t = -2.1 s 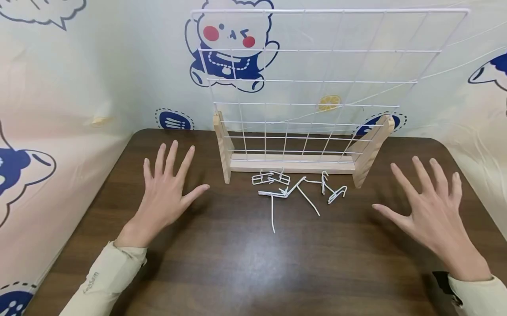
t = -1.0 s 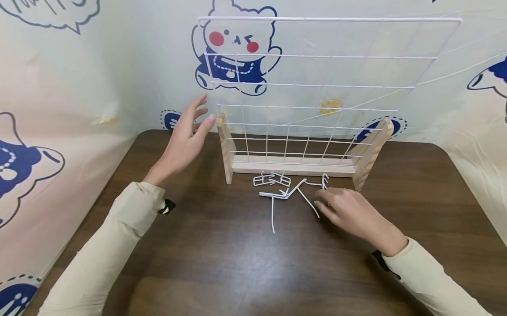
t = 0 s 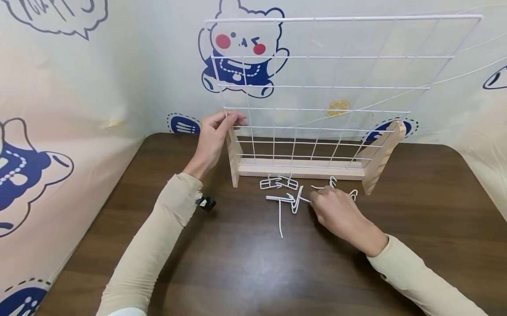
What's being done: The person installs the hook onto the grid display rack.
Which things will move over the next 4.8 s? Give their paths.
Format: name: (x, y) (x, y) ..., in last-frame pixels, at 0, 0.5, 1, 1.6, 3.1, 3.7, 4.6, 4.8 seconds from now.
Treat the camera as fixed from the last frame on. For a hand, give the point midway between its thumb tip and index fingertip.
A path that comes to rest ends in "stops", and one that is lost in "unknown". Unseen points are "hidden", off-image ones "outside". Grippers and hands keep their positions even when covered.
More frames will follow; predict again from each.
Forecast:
white wire hook: (299, 198) (310, 195) (312, 214) (317, 213) (335, 192) (351, 178) (375, 150) (385, 141)
right hand: (309, 203) (314, 199) (308, 205) (306, 203) (335, 189) (351, 177) (390, 145) (401, 136)

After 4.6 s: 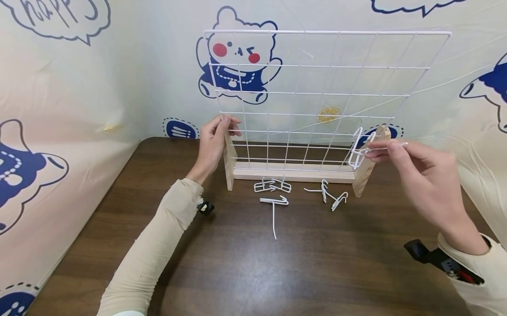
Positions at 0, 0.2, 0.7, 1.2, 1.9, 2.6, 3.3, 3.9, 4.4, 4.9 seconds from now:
white wire hook: (362, 151) (371, 142) (390, 123) (405, 102) (409, 88) (406, 94) stops
right hand: (375, 146) (384, 137) (411, 118) (433, 97) (433, 83) (415, 100) (362, 162) (324, 188) (295, 206) (273, 218)

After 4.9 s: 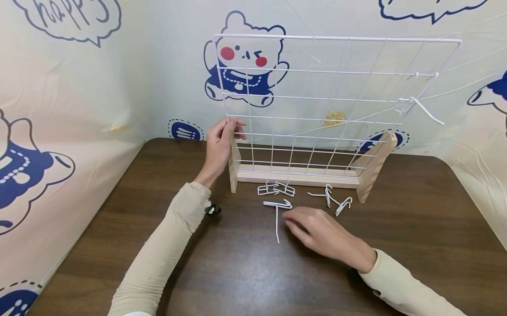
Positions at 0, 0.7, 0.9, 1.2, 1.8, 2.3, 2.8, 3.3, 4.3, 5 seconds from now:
white wire hook: (277, 211) (277, 210) (281, 212) (283, 214) (289, 225) (291, 228) (296, 225) (300, 218) (315, 187) (329, 158)
right hand: (277, 221) (271, 221) (274, 225) (284, 230) (279, 210) (282, 224) (288, 222) (294, 216) (312, 188) (327, 161)

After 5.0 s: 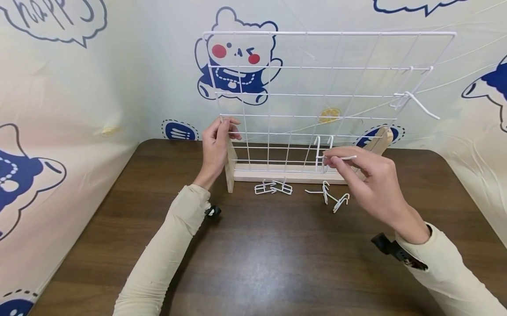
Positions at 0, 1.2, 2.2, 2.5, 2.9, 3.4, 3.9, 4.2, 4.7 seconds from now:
white wire hook: (325, 156) (325, 112) (319, 90) stops
right hand: (323, 159) (320, 114) (308, 93) (308, 104) (313, 120) (317, 159) (322, 177) (324, 186) (324, 199)

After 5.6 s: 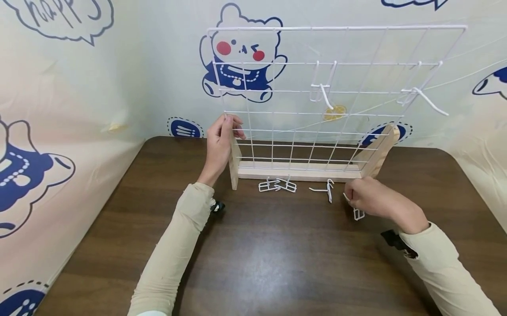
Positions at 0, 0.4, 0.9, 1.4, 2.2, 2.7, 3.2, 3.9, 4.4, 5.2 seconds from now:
white wire hook: (356, 208) (352, 203) (339, 190) (320, 192) (312, 200) (294, 195) (281, 176) (271, 152) (264, 138) (245, 107)
right hand: (346, 202) (338, 198) (331, 188) (317, 184) (307, 191) (289, 194) (276, 183) (266, 156) (259, 145) (237, 114)

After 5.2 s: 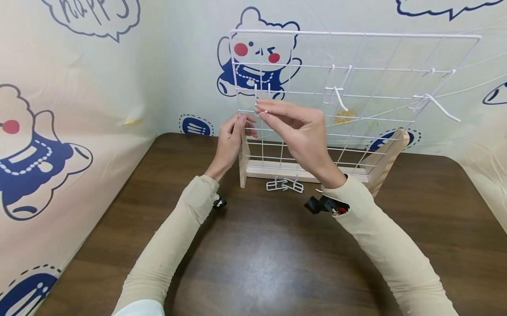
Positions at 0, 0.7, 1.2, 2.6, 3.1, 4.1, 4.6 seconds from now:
white wire hook: (262, 106) (251, 84) stops
right hand: (255, 113) (241, 92) (238, 84) (268, 139) (282, 149) (309, 169) (313, 184)

